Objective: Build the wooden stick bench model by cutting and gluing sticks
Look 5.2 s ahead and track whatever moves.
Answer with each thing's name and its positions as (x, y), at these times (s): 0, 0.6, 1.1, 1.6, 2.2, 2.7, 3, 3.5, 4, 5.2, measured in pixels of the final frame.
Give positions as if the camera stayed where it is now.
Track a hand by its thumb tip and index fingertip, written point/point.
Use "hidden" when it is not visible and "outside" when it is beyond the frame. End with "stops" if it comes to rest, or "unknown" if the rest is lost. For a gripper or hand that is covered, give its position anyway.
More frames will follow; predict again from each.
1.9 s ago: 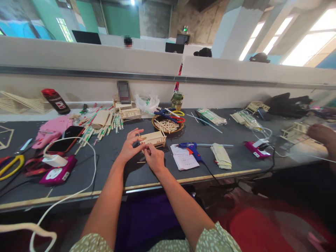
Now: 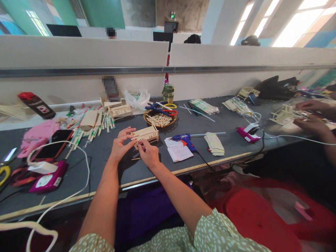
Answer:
blue-handled cutters: (155, 108) (155, 108) (155, 108) (155, 108) (155, 108) (155, 108) (155, 108) (155, 108) (153, 107) (145, 104)
tiny wooden stick piece: (135, 140) (135, 140) (135, 140) (135, 140) (135, 141) (146, 115) (148, 97) (127, 95) (132, 101) (131, 97)
short wooden stick: hidden hidden hidden hidden hidden (151, 116) (157, 97) (158, 104) hidden hidden
left hand: (136, 141)/(136, 140) (136, 142)/(136, 140) (136, 141)/(135, 140) (136, 142)/(136, 140) (137, 143)/(137, 139) (146, 121)/(150, 118) (148, 99)/(149, 100) (128, 95)/(128, 96) (133, 100)/(134, 102) (137, 99)/(139, 100)
right hand: (139, 146)/(138, 144) (139, 146)/(138, 146) (139, 146)/(138, 145) (140, 143)/(139, 146) (139, 143)/(141, 146) (151, 116)/(150, 118) (159, 94)/(157, 98) (165, 106)/(164, 107) (155, 112)/(154, 104) (153, 109)/(145, 96)

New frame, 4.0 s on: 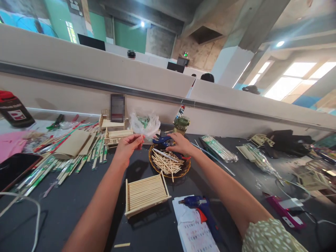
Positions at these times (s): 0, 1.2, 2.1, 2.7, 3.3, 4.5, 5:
blue-handled cutters: (165, 142) (162, 147) (167, 155) (169, 147) (159, 146) (158, 145) (149, 121)
tiny wooden stick piece: (143, 137) (147, 141) (157, 146) (151, 139) (145, 140) (145, 140) (140, 119)
left hand: (146, 138)/(145, 137) (156, 148)/(158, 147) (159, 153)/(161, 152) (148, 141)/(147, 136) (149, 143)/(149, 140) (150, 144)/(150, 140) (143, 118)/(141, 118)
right hand: (167, 151)/(166, 139) (171, 157)/(164, 137) (175, 164)/(173, 141) (173, 161)/(173, 139) (164, 157)/(164, 134) (162, 157)/(161, 138) (148, 128)/(150, 129)

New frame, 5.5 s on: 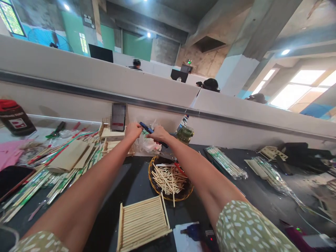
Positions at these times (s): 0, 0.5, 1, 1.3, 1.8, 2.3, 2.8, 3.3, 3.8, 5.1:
blue-handled cutters: (150, 131) (150, 125) (162, 136) (168, 157) (168, 168) (176, 176) stops
tiny wooden stick piece: (142, 127) (141, 128) (141, 131) (141, 144) (131, 182) outside outside outside outside (125, 250)
left hand: (143, 129)/(143, 132) (142, 131)/(141, 132) (143, 132)/(142, 130) (141, 149)/(140, 144) (135, 191)/(131, 182) outside outside/(127, 244) outside/(130, 249) outside outside/(128, 249)
right hand: (146, 137)/(152, 139) (148, 132)/(153, 133) (161, 144)/(166, 139) (166, 164)/(174, 156) (167, 167)/(170, 159) outside outside outside/(126, 246) outside/(126, 242) outside/(125, 246)

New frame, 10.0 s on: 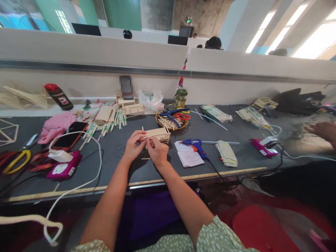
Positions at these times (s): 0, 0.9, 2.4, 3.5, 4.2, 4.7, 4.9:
wooden stick bench model: (158, 136) (148, 133) (145, 139) stops
left hand: (148, 141)/(148, 138) (143, 140)/(147, 142) (136, 110)/(148, 115) (151, 123)/(157, 115) stops
right hand: (149, 141)/(148, 141) (163, 133)/(164, 135) (152, 123)/(151, 124) (155, 121)/(153, 122) stops

